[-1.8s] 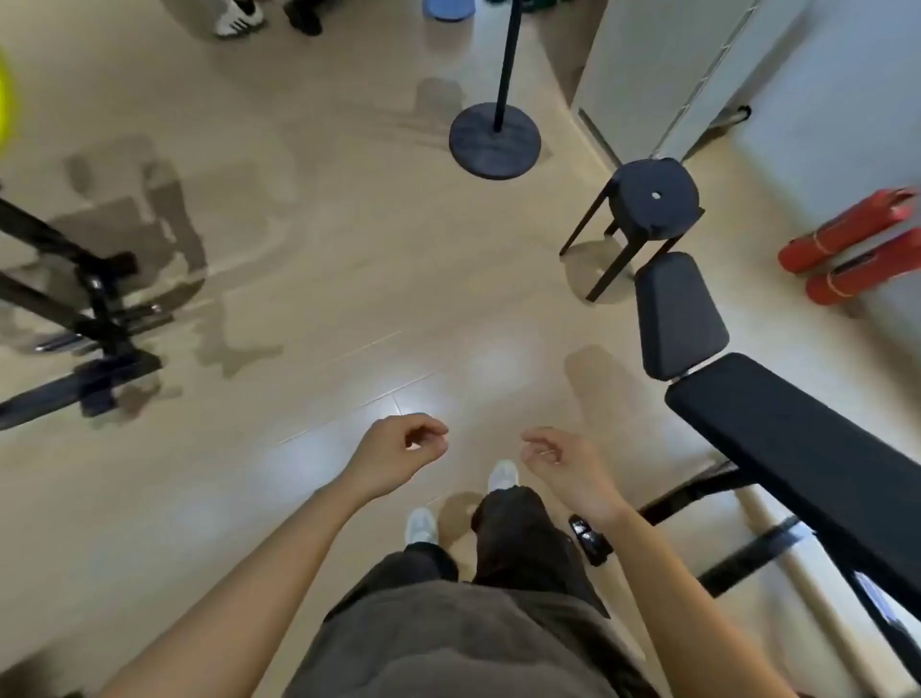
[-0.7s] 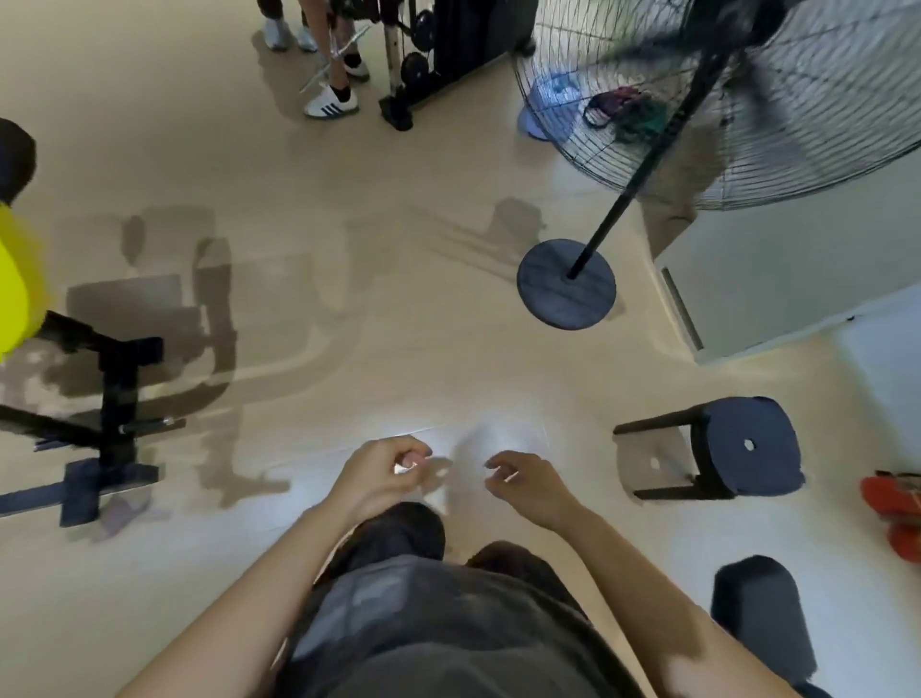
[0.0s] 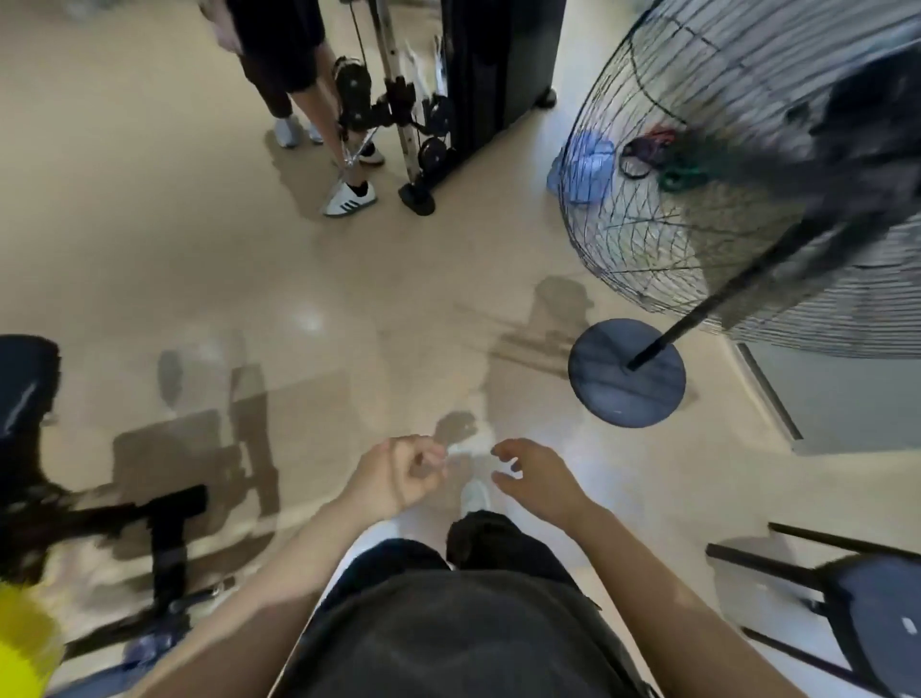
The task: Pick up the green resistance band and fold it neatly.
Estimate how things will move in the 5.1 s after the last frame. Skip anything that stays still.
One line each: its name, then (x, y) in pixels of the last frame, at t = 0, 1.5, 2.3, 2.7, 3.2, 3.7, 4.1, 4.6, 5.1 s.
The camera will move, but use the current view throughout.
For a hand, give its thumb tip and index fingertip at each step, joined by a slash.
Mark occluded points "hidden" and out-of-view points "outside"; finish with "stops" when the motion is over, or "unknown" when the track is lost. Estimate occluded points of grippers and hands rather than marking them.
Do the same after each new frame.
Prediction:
green resistance band: (685, 170) (685, 170) (685, 170) (685, 170) (685, 170) (685, 170) (695, 168) (715, 131) (743, 79)
left hand: (446, 470)/(445, 466) (519, 44)/(527, 49) outside outside outside (708, 99)/(709, 104) (667, 150)/(670, 152) (717, 96)/(717, 95) outside
right hand: (497, 478)/(495, 455) (542, 83)/(550, 88) outside outside outside (719, 118)/(723, 124) (673, 171)/(682, 168) (708, 142)/(713, 146) (724, 97)/(729, 102)

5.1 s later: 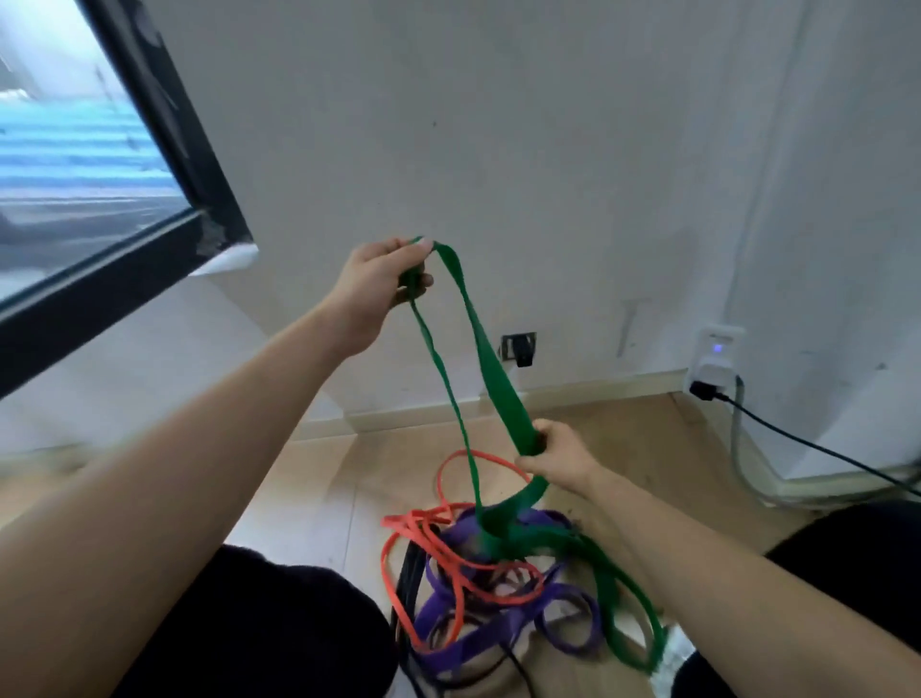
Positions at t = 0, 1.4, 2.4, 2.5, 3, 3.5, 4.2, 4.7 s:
green resistance band: (507, 417) (498, 407) (436, 428) (479, 387) (487, 352) (460, 364) (487, 398) (457, 390)
left hand: (429, 248)/(426, 260) (488, 335)/(496, 334) (419, 261)/(421, 265) (409, 279)/(411, 288) (430, 324)/(434, 338) (462, 322)/(477, 332) (514, 340)/(510, 325) (489, 313)/(487, 301)
right hand: (517, 469)/(524, 458) (508, 280)/(524, 308) (516, 365)/(520, 355) (518, 338)/(521, 346) (521, 371)/(516, 350) (521, 270)/(498, 258) (557, 212)/(543, 200) (555, 318)/(554, 279)

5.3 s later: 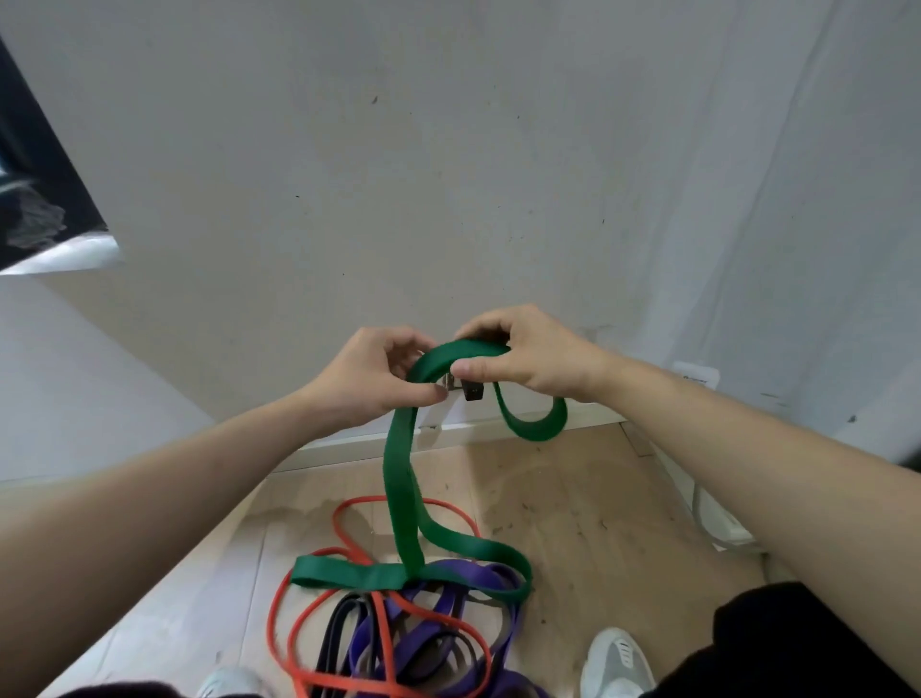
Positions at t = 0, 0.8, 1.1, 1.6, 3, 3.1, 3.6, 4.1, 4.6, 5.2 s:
green resistance band: (401, 461) (395, 405) (412, 400) (429, 446) (438, 460) (437, 462) (452, 457) (442, 427) (426, 413) (449, 446)
left hand: (443, 395)/(443, 368) (418, 351)/(409, 327) (413, 307)/(412, 282) (442, 347)/(444, 319) (460, 355)/(463, 331) (461, 352)/(462, 328) (460, 390)/(454, 351) (449, 390)/(435, 370) (452, 350)/(451, 312) (458, 396)/(458, 359)
right hand: (449, 366)/(452, 354) (553, 265)/(550, 271) (520, 405)/(520, 385) (440, 366)/(432, 335) (479, 395)/(467, 354) (476, 382)/(462, 343) (466, 325)/(464, 301) (530, 270)/(529, 260) (482, 412)/(468, 384) (465, 334)/(455, 312)

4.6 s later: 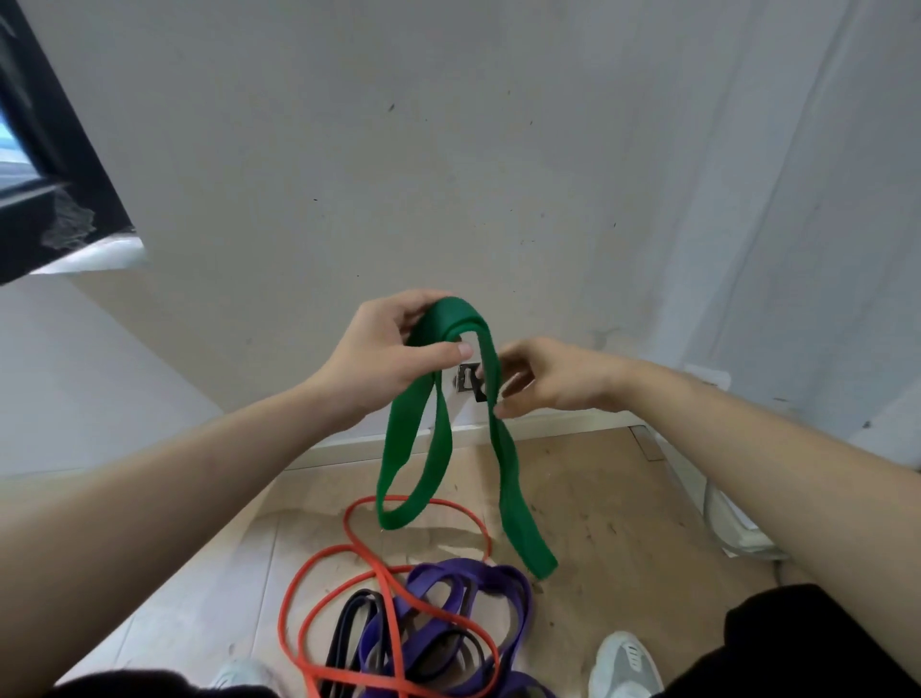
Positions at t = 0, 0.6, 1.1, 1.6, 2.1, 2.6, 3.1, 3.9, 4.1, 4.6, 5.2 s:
green resistance band: (439, 410) (461, 443) (431, 372) (490, 405) (435, 409) (436, 346) (475, 350) (497, 387) (475, 381) (500, 367) (531, 386)
left hand: (465, 349)/(464, 312) (470, 394)/(471, 358) (456, 372)/(439, 348) (455, 338)/(461, 308) (460, 357)/(458, 324) (457, 376)/(437, 357) (463, 346)/(458, 306) (412, 426)/(419, 416) (410, 402)/(413, 394) (404, 321)/(412, 342) (380, 421)/(408, 372)
right hand: (494, 411)/(480, 384) (478, 333)/(469, 312) (528, 291)/(526, 275) (494, 425)/(481, 399) (475, 343)/(470, 310) (537, 284)/(534, 246) (494, 413)/(470, 360) (523, 279)/(518, 250) (532, 288)/(530, 262) (551, 316)/(547, 301) (565, 303)/(561, 295)

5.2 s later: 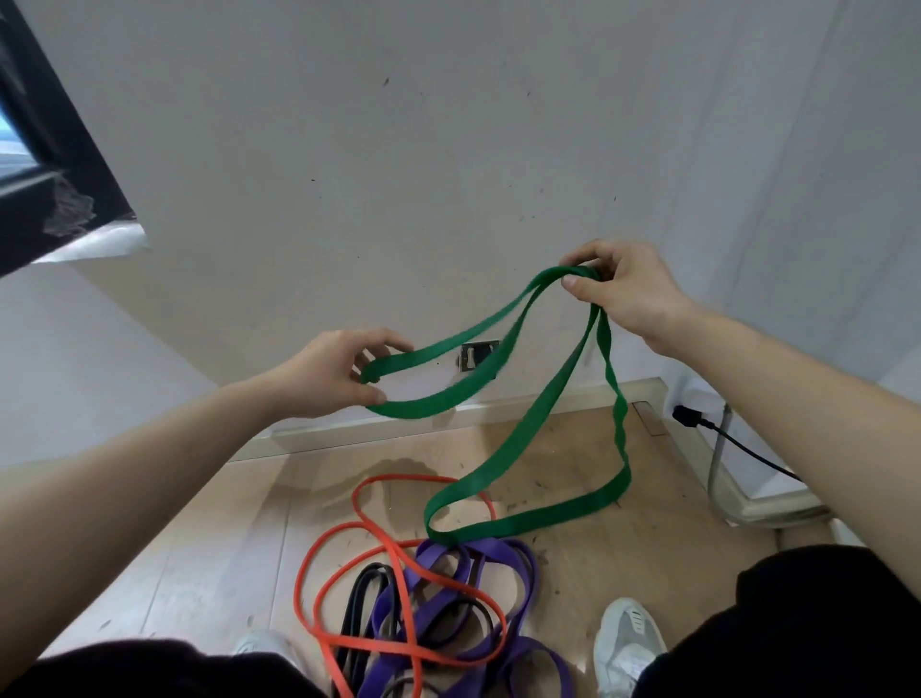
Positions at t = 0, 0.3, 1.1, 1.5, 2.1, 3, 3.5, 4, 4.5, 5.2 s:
green resistance band: (532, 360) (554, 383) (463, 405) (467, 347) (453, 327) (449, 382) (477, 419) (450, 394) (443, 362) (449, 361)
left hand: (385, 398)/(411, 350) (416, 410)/(421, 362) (466, 309)/(460, 310) (397, 239)/(407, 244) (462, 363)/(449, 331) (430, 323)/(424, 305) (445, 328)/(454, 301) (501, 409)/(491, 365) (460, 380)/(454, 361) (454, 387)/(457, 365)
right hand: (565, 277)/(561, 269) (534, 297)/(526, 277) (471, 401)/(460, 370) (466, 384)/(468, 368) (468, 332)/(462, 302) (482, 324)/(472, 270) (468, 302)/(448, 260) (484, 252)/(469, 226) (569, 255)/(556, 224) (460, 388)/(451, 352)

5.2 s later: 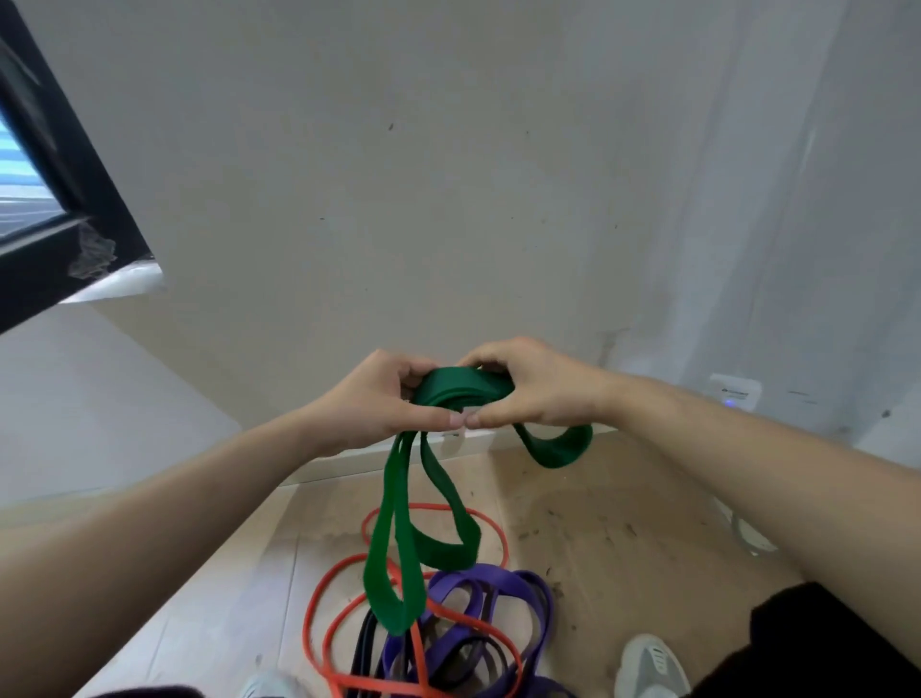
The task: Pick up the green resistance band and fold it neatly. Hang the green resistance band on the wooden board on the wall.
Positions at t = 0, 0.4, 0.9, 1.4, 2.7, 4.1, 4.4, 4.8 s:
green resistance band: (453, 396) (461, 419) (446, 382) (468, 348) (456, 312) outside outside outside
left hand: (459, 421)/(461, 399) (443, 429)/(442, 409) (471, 427)/(463, 391) (449, 397)/(439, 373) (421, 298)/(407, 268) outside outside outside
right hand: (465, 423)/(455, 386) (475, 414)/(480, 396) (460, 374)/(454, 352) (528, 343)/(517, 328) (493, 273)/(507, 248) outside outside outside

